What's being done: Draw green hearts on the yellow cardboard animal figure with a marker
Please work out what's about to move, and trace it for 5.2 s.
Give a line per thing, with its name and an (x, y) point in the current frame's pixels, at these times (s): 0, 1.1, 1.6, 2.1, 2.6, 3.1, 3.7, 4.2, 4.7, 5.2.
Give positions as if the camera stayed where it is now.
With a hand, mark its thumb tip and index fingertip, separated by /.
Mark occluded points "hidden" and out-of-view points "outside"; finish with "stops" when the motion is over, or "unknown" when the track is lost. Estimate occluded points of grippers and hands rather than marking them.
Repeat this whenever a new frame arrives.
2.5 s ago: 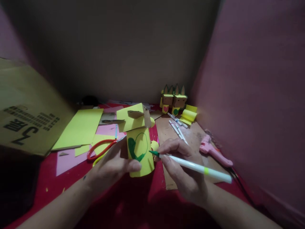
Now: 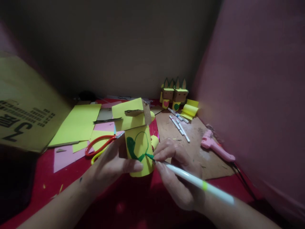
white marker with green tip: (191, 179) (191, 179) (190, 177) (191, 177) (192, 177) (192, 177) (191, 173) (193, 178) (193, 170) (192, 168)
left hand: (144, 165)/(147, 143) (147, 166)/(150, 142) (146, 168)/(149, 145) (147, 167)/(150, 144) (148, 167)/(149, 145) (148, 168)/(150, 145) stops
right hand: (157, 164)/(157, 167) (157, 164)/(158, 167) (157, 164)/(157, 167) (158, 162)/(159, 165) (157, 164)/(158, 166) (158, 165)/(159, 169) (159, 159)/(159, 160) (158, 165)/(159, 170) (161, 157)/(161, 162) (161, 154)/(161, 156)

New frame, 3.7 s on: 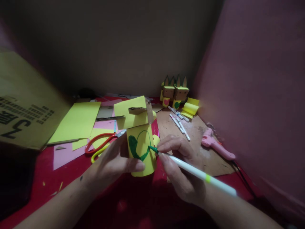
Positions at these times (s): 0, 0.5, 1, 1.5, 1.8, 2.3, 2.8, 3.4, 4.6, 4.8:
yellow cardboard animal figure: (138, 132) (138, 132) (138, 132) (139, 133) (139, 133) (138, 132) (138, 133) (140, 135) (141, 138) (141, 138)
white marker with green tip: (193, 170) (194, 175) (195, 168) (194, 166) (195, 167) (196, 169) (195, 166) (195, 165) (202, 171) (201, 170)
left hand: (150, 166)/(151, 143) (149, 167)/(149, 142) (150, 168)/(151, 142) (149, 168)/(152, 140) (149, 167)/(152, 139) (147, 167)/(150, 142) (149, 168)/(151, 141) (149, 171)/(153, 138) (147, 175)/(153, 144) (149, 176)/(154, 146)
right hand: (160, 156)/(160, 157) (159, 162)/(161, 167) (162, 155)/(163, 159) (162, 151)/(162, 154) (163, 153)/(163, 156) (163, 155)/(164, 161) (162, 152)/(163, 155) (161, 149)/(163, 152) (165, 157)/(166, 156) (164, 156)/(164, 157)

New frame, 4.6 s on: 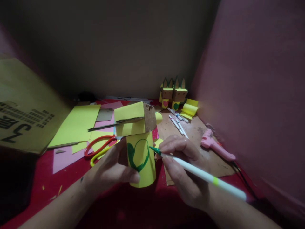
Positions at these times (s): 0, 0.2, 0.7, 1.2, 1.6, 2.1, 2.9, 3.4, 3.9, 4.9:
right hand: (163, 159)/(163, 158) (161, 158)/(161, 159) (161, 159)/(163, 162) (162, 158)/(163, 161) (162, 158)/(165, 164) (161, 164)/(165, 170) (162, 161)/(165, 167) (162, 160)/(165, 164) (161, 164)/(163, 169) (162, 161)/(164, 168)

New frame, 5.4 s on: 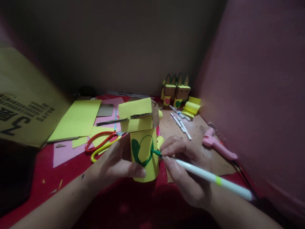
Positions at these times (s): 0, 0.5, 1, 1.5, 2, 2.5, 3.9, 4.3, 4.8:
white marker with green tip: (203, 174) (203, 173) (202, 178) (202, 176) (204, 181) (204, 180) (197, 184) stops
left hand: (150, 175)/(156, 142) (149, 173)/(156, 141) (149, 175)/(153, 146) (151, 173)/(155, 141) (151, 173)/(156, 141) (151, 173)/(155, 141) (155, 169)/(153, 145) stops
right hand: (164, 159)/(166, 165) (165, 159)/(167, 163) (162, 165)/(164, 170) (164, 160)/(166, 164) (162, 166)/(163, 171) (161, 163)/(162, 166) (157, 168)/(156, 171) stops

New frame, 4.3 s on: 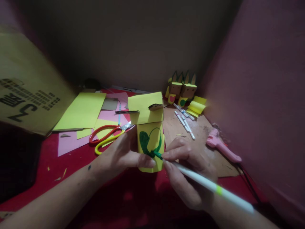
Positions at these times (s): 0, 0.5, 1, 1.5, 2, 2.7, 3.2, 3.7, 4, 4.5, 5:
white marker with green tip: (204, 182) (205, 182) (202, 184) (207, 179) (207, 179) (208, 177) (208, 177) (204, 182) (202, 173) stops
left hand: (161, 166)/(158, 141) (161, 166)/(158, 140) (161, 165)/(158, 139) (160, 165)/(159, 140) (160, 166)/(159, 141) (160, 165)/(160, 137) (159, 165)/(160, 137) (160, 165)/(160, 140) (159, 165)/(160, 136) (160, 165)/(158, 138) (156, 165)/(160, 135)
right hand: (164, 163)/(163, 166) (165, 162)/(163, 165) (163, 166)/(161, 167) (168, 162)/(165, 165) (168, 161)/(166, 164) (170, 159)/(169, 161) (171, 158)/(170, 161) (169, 161)/(167, 165) (171, 155)/(168, 156) (171, 157)/(167, 159) (171, 158)/(172, 155)

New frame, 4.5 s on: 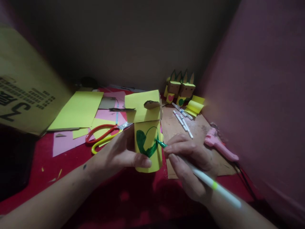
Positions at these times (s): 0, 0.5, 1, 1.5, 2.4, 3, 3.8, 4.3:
left hand: (157, 165)/(156, 137) (153, 164)/(158, 134) (151, 172)/(159, 135) (150, 175)/(159, 139) (151, 172)/(160, 137) (151, 172)/(158, 144) (151, 174)/(155, 150) (153, 173)/(159, 146)
right hand: (169, 157)/(164, 159) (169, 157)/(169, 155) (169, 160)/(167, 158) (168, 161)/(167, 161) (168, 161)/(166, 159) (169, 156)/(169, 154) (170, 155)/(169, 149) (171, 155)/(171, 151)

